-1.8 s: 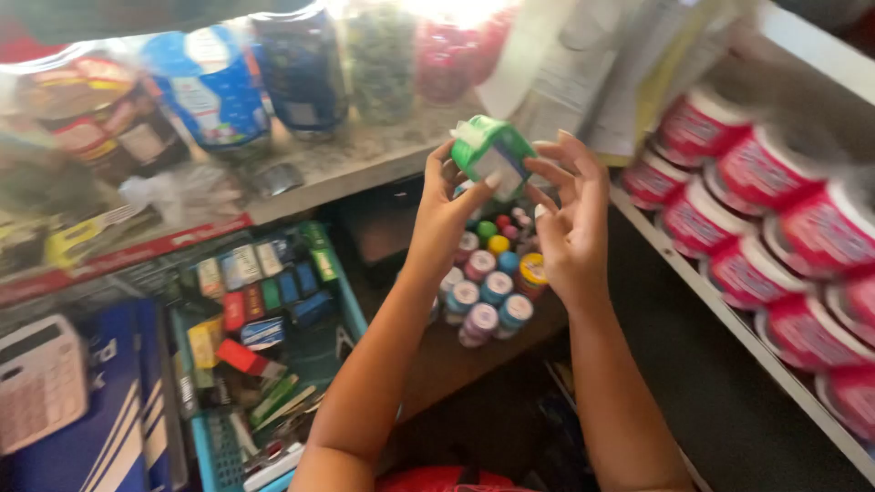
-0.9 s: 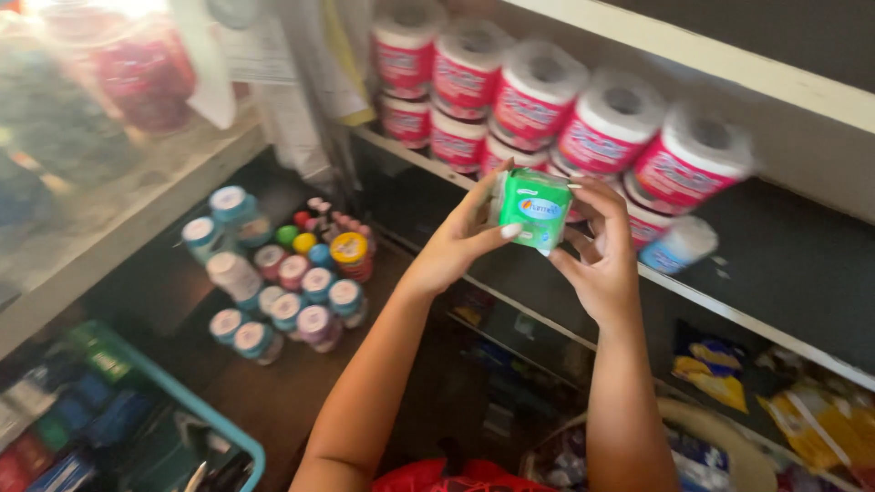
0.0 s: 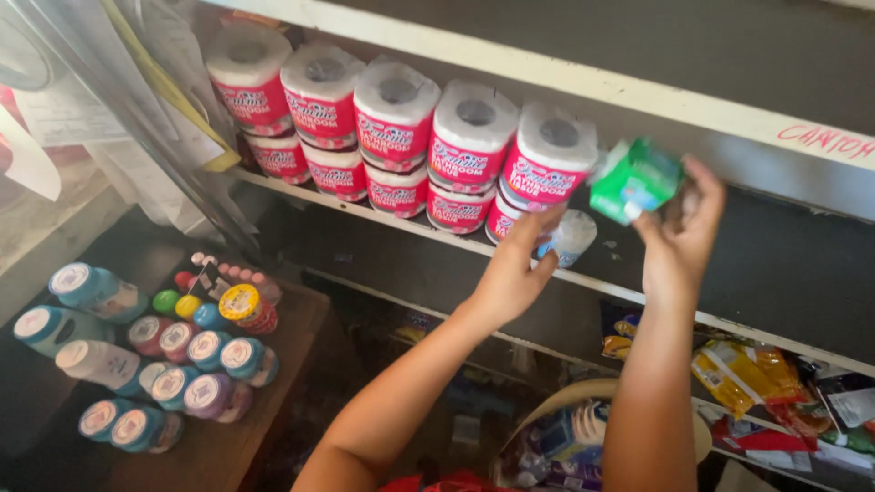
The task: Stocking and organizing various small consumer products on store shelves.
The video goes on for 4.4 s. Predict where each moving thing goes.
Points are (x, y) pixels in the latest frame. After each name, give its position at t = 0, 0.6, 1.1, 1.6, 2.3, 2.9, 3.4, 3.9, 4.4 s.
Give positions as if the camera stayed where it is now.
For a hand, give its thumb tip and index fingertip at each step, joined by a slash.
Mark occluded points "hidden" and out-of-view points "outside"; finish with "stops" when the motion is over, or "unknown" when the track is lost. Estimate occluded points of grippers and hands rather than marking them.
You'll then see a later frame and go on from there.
green sanitary pad pack: (634, 182) (574, 124) (577, 103) stops
blue baby powder bottle: (96, 291) (96, 291) (96, 291) (96, 291) (113, 278) (129, 260) (230, 228) (464, 230) (640, 237)
left hand: (553, 256)/(561, 206) (517, 225)/(526, 177) (456, 239)/(443, 188) (204, 305)/(178, 274) (86, 338)/(39, 333) (55, 300)/(25, 272) (232, 253)/(205, 219) (448, 252)/(436, 213) (604, 256)/(616, 219)
right hand: (629, 212)/(686, 165) (582, 142)/(622, 87) (617, 201)/(642, 187) (326, 254)/(314, 227) (180, 292)/(153, 261) (149, 273)/(143, 238) (256, 234)/(254, 194) (480, 246)/(490, 212) (644, 251)/(662, 227)

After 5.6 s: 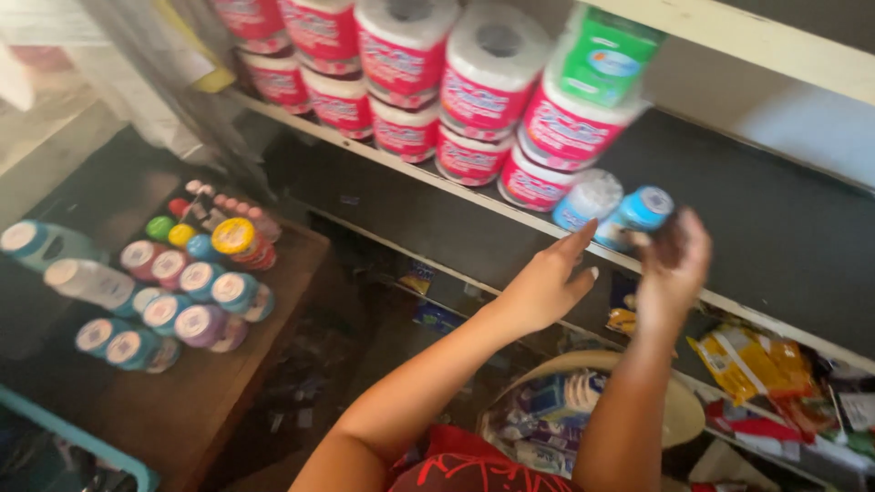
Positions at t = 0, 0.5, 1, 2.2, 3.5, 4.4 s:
small yellow-lidded jar: (235, 238) (235, 238) (235, 238) (237, 236) (588, 198) (607, 179)
left hand: (594, 275)/(594, 217) (389, 242)/(375, 198) (208, 271)/(180, 241) (225, 254)/(211, 209) (536, 263)/(541, 172) (575, 248)/(583, 166)
right hand: (639, 235)/(675, 214) (557, 213)/(562, 207) (325, 245)/(310, 214) (281, 280)/(258, 223) (583, 228)/(620, 202) (600, 205)/(617, 182)

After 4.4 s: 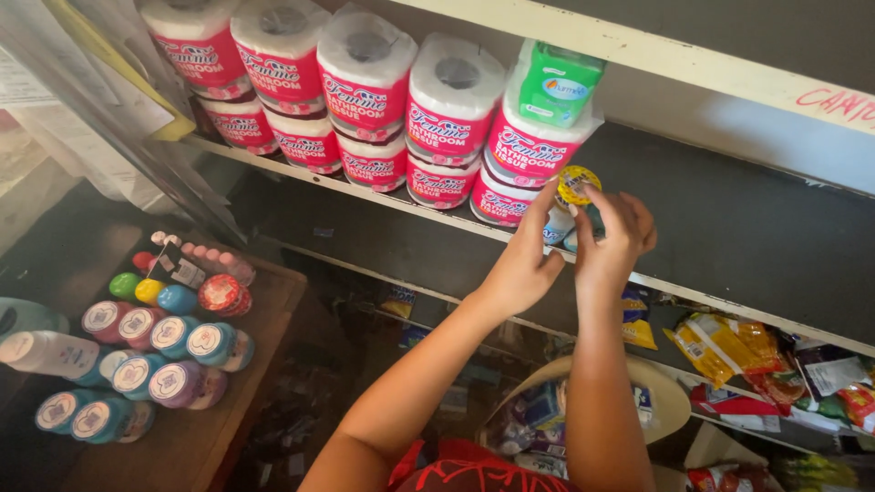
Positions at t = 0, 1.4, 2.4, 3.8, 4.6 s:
small red-lidded jar: (221, 294) (237, 291) (286, 264) (604, 192) (602, 172)
left hand: (553, 257)/(552, 179) (227, 268)/(221, 263) (262, 267)/(265, 247) (563, 225)/(577, 178) (570, 221)/(579, 166)
right hand: (573, 213)/(587, 190) (286, 298)/(279, 270) (297, 282)/(302, 256) (602, 214)/(636, 188) (599, 191)/(625, 167)

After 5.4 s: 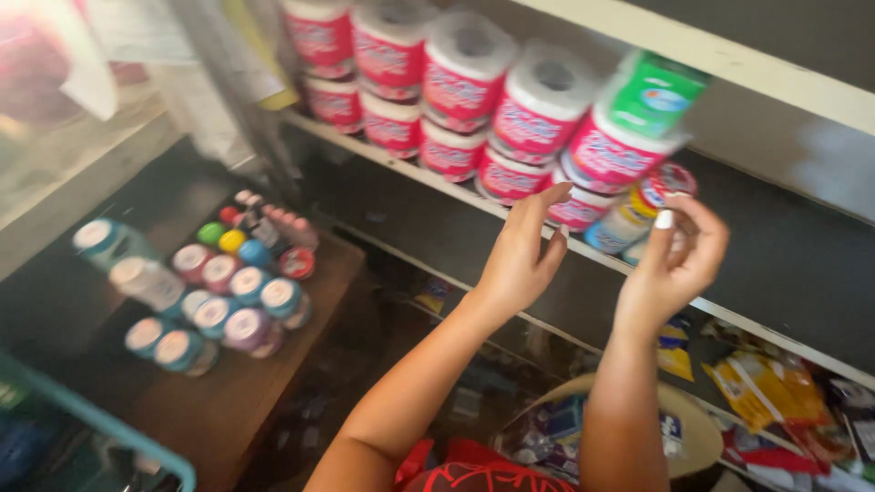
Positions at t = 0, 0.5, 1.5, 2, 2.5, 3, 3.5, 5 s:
small red-lidded jar: (297, 264) (297, 264) (349, 248) (371, 242) (489, 217) (650, 222) (699, 173) hidden
left hand: (562, 234)/(564, 186) (367, 216)/(359, 183) (355, 243)/(345, 230) (369, 237)/(364, 230) (475, 235)/(479, 189) (619, 240)/(630, 194) (638, 219)/(653, 174) (348, 301)/(313, 261)
right hand: (666, 214)/(683, 203) (409, 228)/(407, 207) (323, 270)/(329, 259) (373, 249)/(376, 233) (493, 229)/(512, 203) (642, 240)/(682, 210) (685, 193)/(725, 168) (412, 247)/(405, 224)

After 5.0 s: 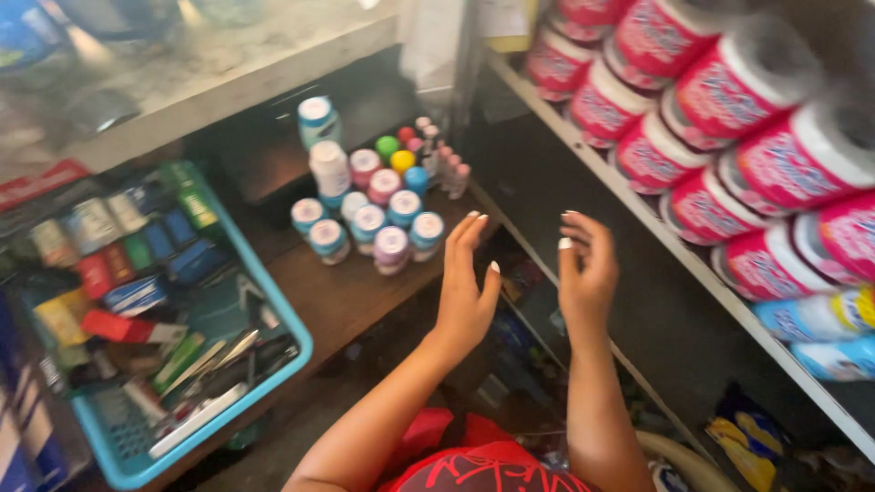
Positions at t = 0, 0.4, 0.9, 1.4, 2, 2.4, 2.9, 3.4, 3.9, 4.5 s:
blue baby powder bottle: (425, 235) (425, 235) (423, 231) (497, 241) (748, 315) outside outside stops
left hand: (494, 267)/(482, 216) (452, 283)/(409, 235) (452, 296)/(416, 246) (480, 272)/(478, 235) (689, 341)/(724, 294) (851, 402)/outside (812, 337)/outside (826, 335)/outside (769, 324)/(805, 284) (490, 269)/(493, 231)
right hand: (566, 241)/(571, 215) (445, 256)/(446, 214) (432, 250)/(435, 226) (510, 255)/(513, 237) (730, 338)/(744, 317) outside (857, 375)/outside (855, 377)/outside outside (586, 253)/(589, 237)

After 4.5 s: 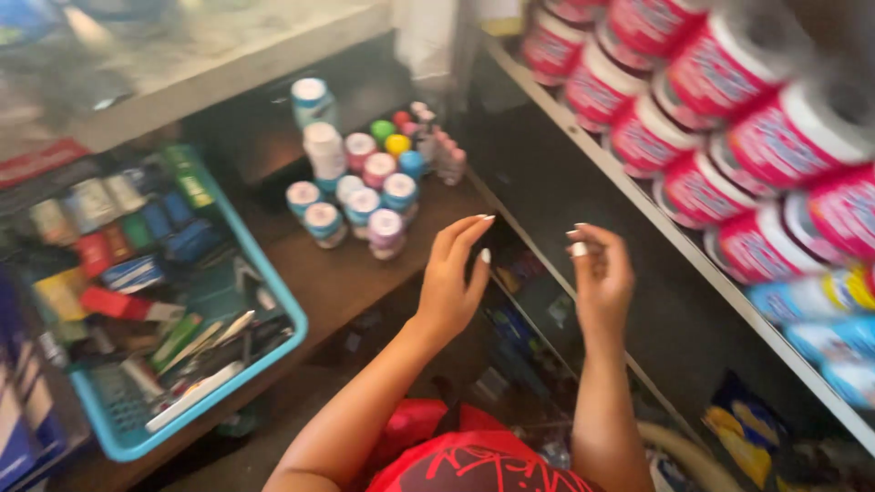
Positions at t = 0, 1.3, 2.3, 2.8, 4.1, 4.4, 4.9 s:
purple baby powder bottle: (386, 232) (438, 232) (788, 330) outside outside outside hidden
left hand: (485, 257)/(487, 220) (427, 265)/(417, 227) (737, 343)/(787, 304) (869, 346)/outside (619, 290)/(637, 252) (459, 249)/(444, 210) (424, 241)/(384, 207)
right hand: (581, 243)/(584, 227) (455, 247)/(456, 216) (760, 348)/(810, 330) outside (795, 321)/(809, 312) (554, 253)/(557, 233) (426, 206)/(425, 176)

